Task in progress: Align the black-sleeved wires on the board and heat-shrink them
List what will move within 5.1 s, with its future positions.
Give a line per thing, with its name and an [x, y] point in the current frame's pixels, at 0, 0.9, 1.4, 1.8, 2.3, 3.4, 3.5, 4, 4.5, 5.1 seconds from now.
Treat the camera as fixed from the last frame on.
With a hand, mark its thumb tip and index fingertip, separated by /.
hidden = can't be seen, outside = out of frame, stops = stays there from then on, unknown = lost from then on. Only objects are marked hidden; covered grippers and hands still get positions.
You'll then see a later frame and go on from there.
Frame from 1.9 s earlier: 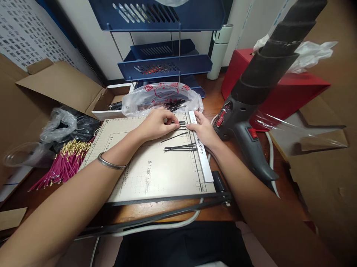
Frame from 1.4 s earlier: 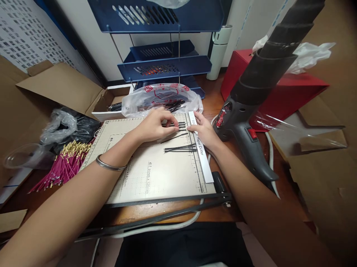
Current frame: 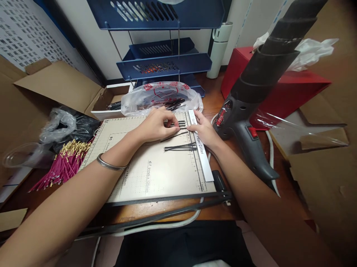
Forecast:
left hand: [178, 129]/[176, 130] [181, 131]/[178, 132] [179, 133]/[177, 136] [181, 134]/[177, 135] [181, 127]/[180, 130] [181, 130]/[179, 135] [180, 122]/[178, 130] [173, 108]/[173, 121] [179, 131]/[176, 130] [179, 131]/[176, 133]
right hand: [186, 127]/[185, 108] [188, 128]/[184, 109] [186, 130]/[186, 118] [183, 134]/[185, 136] [185, 127]/[183, 128] [184, 132]/[185, 136] [184, 132]/[185, 136] [184, 134]/[184, 134] [188, 125]/[187, 115] [187, 129]/[186, 109]

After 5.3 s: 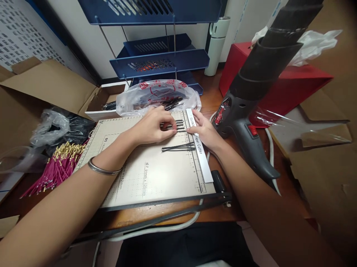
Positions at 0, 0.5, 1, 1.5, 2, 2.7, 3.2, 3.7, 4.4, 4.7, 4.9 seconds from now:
black-sleeved wire: [178, 148] [178, 148] [178, 148] [178, 148] [180, 147] [181, 149] [183, 149] [180, 138] [180, 137] [182, 137] [183, 138]
left hand: [176, 131]/[173, 133] [175, 131]/[173, 133] [176, 130]/[174, 131] [182, 141]/[181, 144] [179, 143]/[179, 146] [180, 149]/[177, 152] [182, 149]/[180, 149] [179, 137]/[179, 141] [179, 137]/[181, 141] [181, 137]/[182, 140] [182, 140]/[182, 140]
right hand: [185, 129]/[181, 109] [184, 130]/[182, 108] [185, 130]/[182, 108] [189, 129]/[185, 112] [188, 139]/[186, 112] [189, 148]/[190, 150] [188, 148]/[190, 152] [184, 144]/[183, 138] [186, 139]/[180, 138] stops

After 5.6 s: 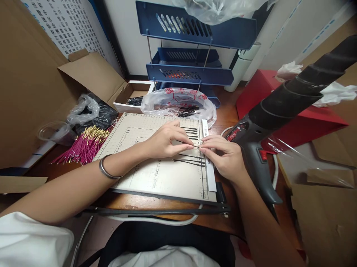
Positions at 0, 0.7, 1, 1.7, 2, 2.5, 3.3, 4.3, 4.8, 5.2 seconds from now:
black-sleeved wire: [195, 146] [188, 137] [188, 137] [189, 138] [185, 141] [190, 143] stops
left hand: [192, 146]/[193, 149] [185, 137]/[185, 135] [186, 135]/[185, 138] [186, 137]/[187, 138] [183, 127]/[187, 131] [191, 143]/[190, 144] [189, 142]/[190, 144] [191, 140]/[189, 143] stops
right hand: [201, 147]/[199, 149] [200, 139]/[200, 141] [198, 139]/[198, 141] [199, 141]/[198, 143] [195, 144]/[195, 144] [203, 138]/[208, 118] [194, 140]/[203, 121] [198, 141]/[203, 121] stops

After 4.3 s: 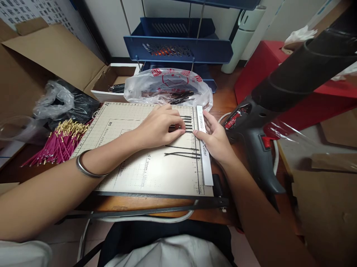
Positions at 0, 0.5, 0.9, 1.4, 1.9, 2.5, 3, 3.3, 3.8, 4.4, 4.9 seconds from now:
black-sleeved wire: [182, 148] [182, 148] [182, 148] [182, 148] [182, 148] [185, 147] [183, 137] [183, 136] [184, 137] [185, 131] [186, 131]
left hand: [184, 130]/[182, 133] [185, 131]/[182, 133] [185, 130]/[182, 133] [186, 131]/[181, 133] [185, 137]/[182, 138] [186, 146]/[182, 147] [181, 135]/[178, 137] [183, 136]/[180, 137] [182, 137]/[179, 139] [184, 131]/[183, 133] [184, 132]/[186, 133]
right hand: [191, 130]/[197, 107] [190, 130]/[197, 107] [190, 130]/[198, 107] [191, 130]/[197, 107] [195, 131]/[196, 108] [196, 134]/[196, 107] [192, 136]/[196, 108] [192, 136]/[198, 108] [189, 138]/[187, 139] [190, 134]/[188, 132] [191, 133]/[189, 134]

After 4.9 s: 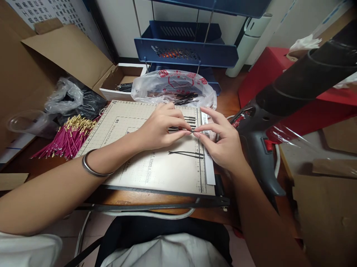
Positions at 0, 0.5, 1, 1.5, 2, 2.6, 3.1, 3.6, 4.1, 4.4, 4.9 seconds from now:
black-sleeved wire: [190, 131] [190, 132] [191, 132] [191, 132] [190, 133] [183, 133] [186, 136] [186, 134] stops
left hand: [189, 131]/[190, 133] [189, 132]/[191, 134] [189, 132]/[190, 134] [189, 133]/[189, 136] [192, 137]/[192, 135] [186, 112]/[189, 125] [186, 138]/[181, 136] [185, 134]/[182, 136] stops
right hand: [196, 133]/[194, 134] [196, 134]/[194, 135] [197, 133]/[195, 135] [195, 134]/[194, 136] [197, 134]/[195, 135] [195, 136]/[194, 138] [198, 134]/[202, 111] stops

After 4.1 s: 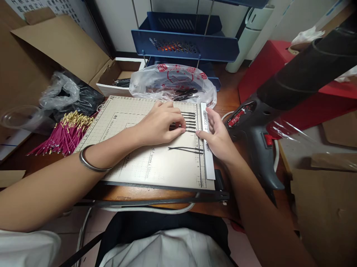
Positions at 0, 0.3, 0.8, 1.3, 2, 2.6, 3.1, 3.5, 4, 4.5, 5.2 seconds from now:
black-sleeved wire: [186, 148] [186, 148] [186, 148] [186, 148] [186, 148] [186, 148] [191, 149] [187, 140] [188, 130] stops
left hand: [185, 130]/[181, 132] [184, 129]/[181, 132] [186, 129]/[183, 131] [188, 129]/[185, 131] [186, 128]/[184, 132] [188, 130]/[184, 131] [192, 146]/[188, 148] [186, 140]/[182, 142] [187, 125]/[187, 127] [188, 127]/[188, 127] [194, 127]/[185, 129]
right hand: [195, 132]/[203, 106] [196, 131]/[203, 106] [195, 130]/[202, 107] [195, 130]/[202, 106] [195, 129]/[203, 108] [197, 130]/[201, 107] [197, 131]/[202, 106] [191, 142]/[191, 142] [198, 126]/[196, 127] [197, 126]/[195, 131] [196, 129]/[196, 135]

